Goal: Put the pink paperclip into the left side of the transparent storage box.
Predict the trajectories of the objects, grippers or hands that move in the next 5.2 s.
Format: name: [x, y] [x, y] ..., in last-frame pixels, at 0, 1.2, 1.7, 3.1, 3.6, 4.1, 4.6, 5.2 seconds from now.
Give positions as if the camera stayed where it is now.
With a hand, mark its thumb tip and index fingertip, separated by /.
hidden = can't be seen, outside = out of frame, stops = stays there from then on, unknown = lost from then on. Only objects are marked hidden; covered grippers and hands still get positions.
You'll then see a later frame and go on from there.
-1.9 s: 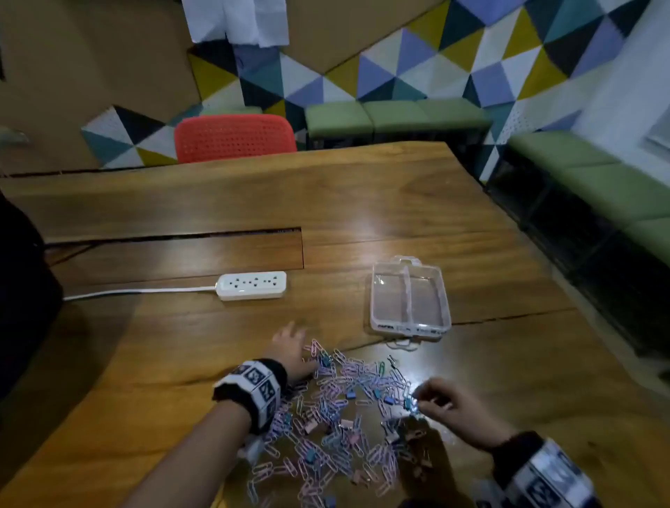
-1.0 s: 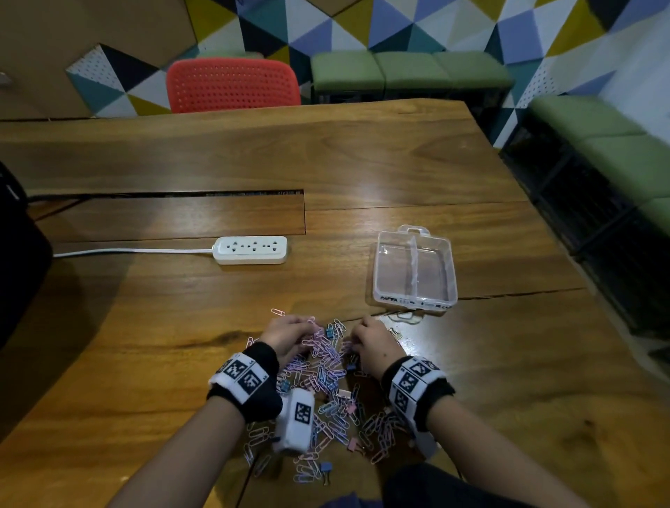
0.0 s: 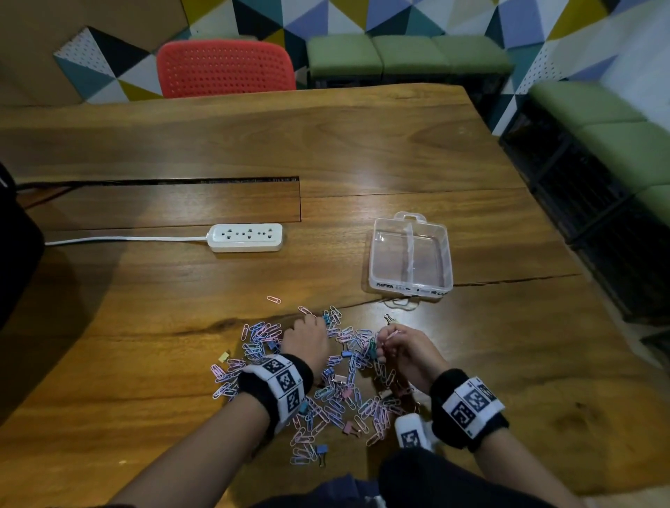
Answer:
small bunch of pink paperclips: [389, 335] hidden [393, 337] [404, 276] [394, 256] [388, 267] stops
left hand: [321, 327]/[318, 323] [355, 339]/[342, 313] [344, 327]/[340, 336] [340, 332]/[334, 338] [356, 266]/[357, 277] [398, 250]/[403, 246] [340, 313]/[347, 296] [372, 348]/[367, 332]
right hand: [386, 345]/[381, 340] [374, 330]/[377, 333] [390, 321]/[383, 327] [399, 258]/[399, 268] [407, 248]/[397, 245] [426, 334]/[427, 334] [418, 359]/[412, 341] [403, 351]/[404, 342]

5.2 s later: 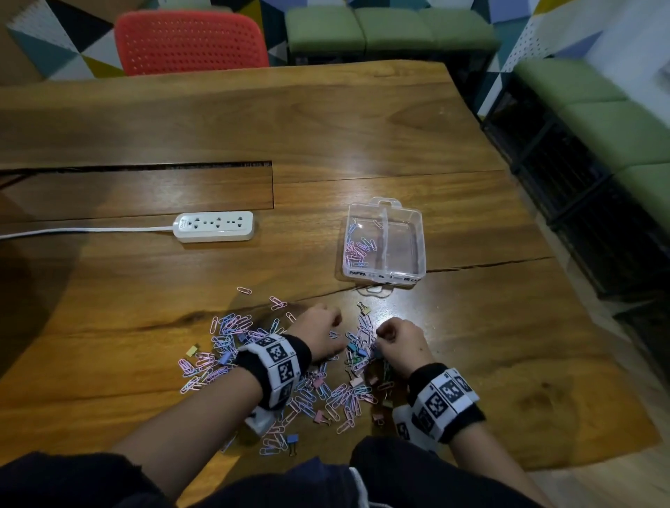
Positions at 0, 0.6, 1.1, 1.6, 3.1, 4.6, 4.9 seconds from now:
small bunch of pink and blue paperclips: hidden hidden [410, 332] [401, 331] [422, 360] hidden [444, 340]
left hand: [344, 337]/[340, 321] [334, 323]/[342, 322] [373, 315]/[362, 317] [360, 321]/[355, 329] [351, 340]/[344, 346] [345, 328]/[343, 326] [351, 322]/[346, 324]
right hand: [375, 339]/[377, 330] [384, 336]/[378, 332] [406, 327]/[398, 318] [398, 321]/[388, 315] [423, 349]/[412, 349] [378, 345]/[380, 348] [424, 340]/[428, 332]

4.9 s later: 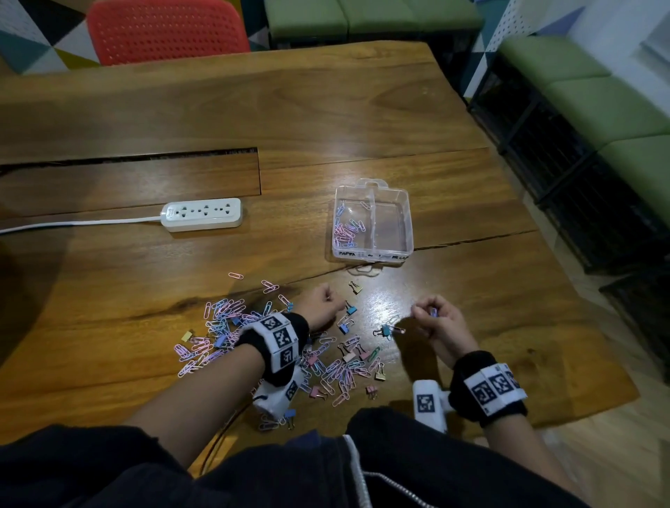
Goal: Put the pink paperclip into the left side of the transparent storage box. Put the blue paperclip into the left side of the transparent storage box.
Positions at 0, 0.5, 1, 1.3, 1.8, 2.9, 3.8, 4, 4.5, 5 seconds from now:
small bunch of pink and blue paperclips: [432, 312] hidden hidden hidden [416, 301] [356, 227] hidden hidden hidden hidden
bunch of pastel paperclips: [328, 309] [334, 311] [340, 312] [333, 310] [318, 305] [346, 218] [352, 226] stops
teal binder clip: [386, 331] [386, 331] [384, 336] [374, 347] stops
left hand: [342, 300]/[338, 303] [343, 314]/[333, 321] [357, 328]/[349, 326] [357, 337]/[350, 330] [327, 291]/[330, 298] [346, 197]/[349, 205] [357, 338]/[350, 324] [353, 330]/[348, 318] [356, 330]/[354, 340] [364, 359]/[354, 341]
right hand: [414, 313]/[416, 305] [406, 313]/[404, 317] [390, 333]/[391, 334] [393, 343]/[392, 342] [401, 305]/[405, 305] [373, 253]/[380, 254] [377, 332]/[384, 332] [378, 347]/[383, 331] [380, 346]/[372, 343] [371, 358]/[372, 351]

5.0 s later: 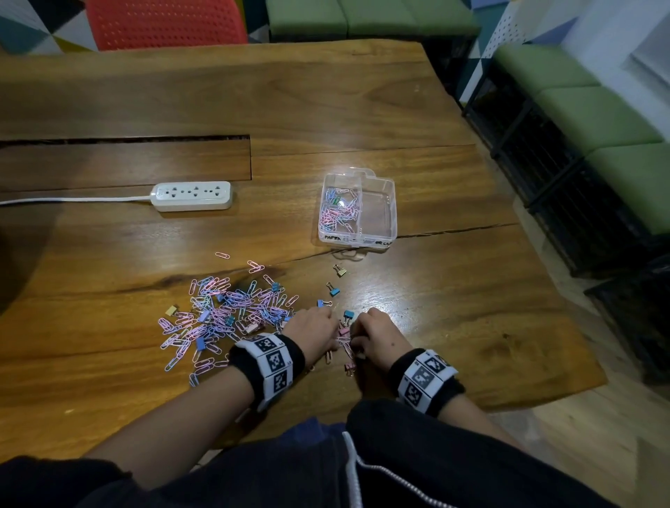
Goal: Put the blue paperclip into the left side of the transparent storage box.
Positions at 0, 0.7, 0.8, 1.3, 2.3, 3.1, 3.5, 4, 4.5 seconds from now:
handful of pink and blue paperclips: hidden [311, 311] [308, 313] [307, 307] [306, 296] [281, 298] [285, 311] [297, 336] hidden
left hand: [343, 337]/[335, 320] [316, 307]/[326, 297] [311, 304]/[325, 299] [322, 358]/[317, 333] [311, 291]/[312, 304] [286, 284]/[285, 293] [298, 290]/[301, 297] [307, 346]/[315, 326] [317, 329]/[314, 318]
right hand: [351, 337]/[352, 331] [377, 313]/[365, 310] [374, 315]/[360, 317] [358, 311]/[344, 315] [342, 327]/[344, 330] [352, 306]/[351, 318] [340, 310]/[352, 313] [352, 317]/[346, 307] [323, 322]/[330, 318]

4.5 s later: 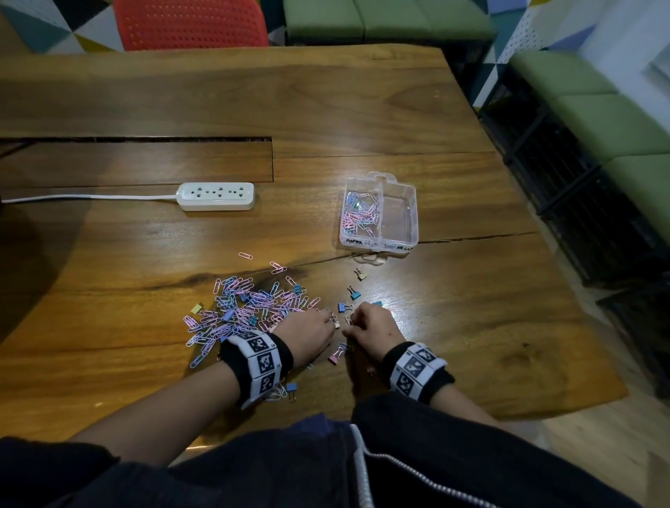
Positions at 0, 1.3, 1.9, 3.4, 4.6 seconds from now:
handful of pink and blue paperclips: hidden hidden [316, 272] [359, 216] [359, 216]
left hand: [340, 332]/[335, 320] [335, 319]/[327, 311] [327, 263]/[326, 259] [336, 325]/[338, 316] [314, 322]/[308, 314]
right hand: [345, 325]/[352, 322] [348, 343]/[349, 335] [368, 314]/[375, 311] [349, 312]/[354, 301] [320, 343]/[314, 327]

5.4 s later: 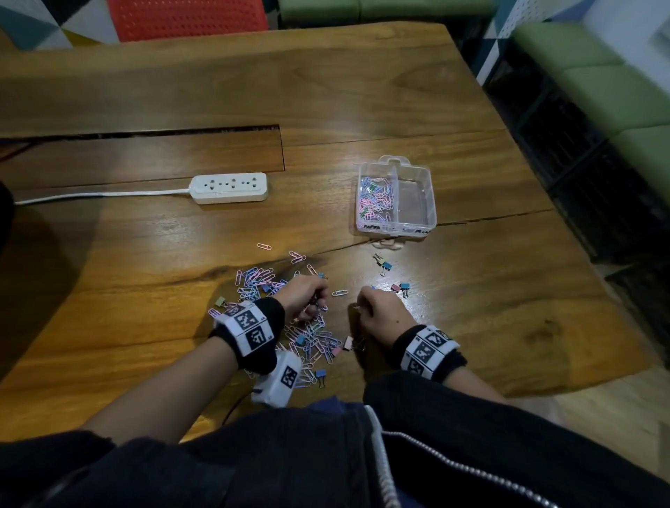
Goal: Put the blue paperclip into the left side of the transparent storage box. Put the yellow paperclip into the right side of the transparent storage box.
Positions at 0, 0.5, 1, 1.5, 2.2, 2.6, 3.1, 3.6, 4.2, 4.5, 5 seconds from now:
pale pink binder clip: [349, 342] [349, 342] [348, 344] [351, 335] [355, 299] [355, 288] stops
left hand: [328, 281]/[326, 293] [339, 290]/[341, 287] [352, 318]/[352, 305] [355, 329]/[349, 320] [347, 287]/[336, 293] [336, 287]/[329, 298] [341, 344]/[338, 327] [347, 320]/[332, 309] [315, 298]/[318, 311] [302, 381]/[313, 332] [329, 325]/[322, 313]
right hand: [364, 308]/[358, 306] [383, 287]/[378, 293] [359, 340]/[359, 325] [361, 344]/[364, 329] [361, 312]/[366, 311] [375, 305]/[360, 304] [386, 315]/[398, 309] [338, 332]/[342, 320] [347, 330]/[352, 313] [332, 327]/[338, 307] [348, 340]/[339, 312]

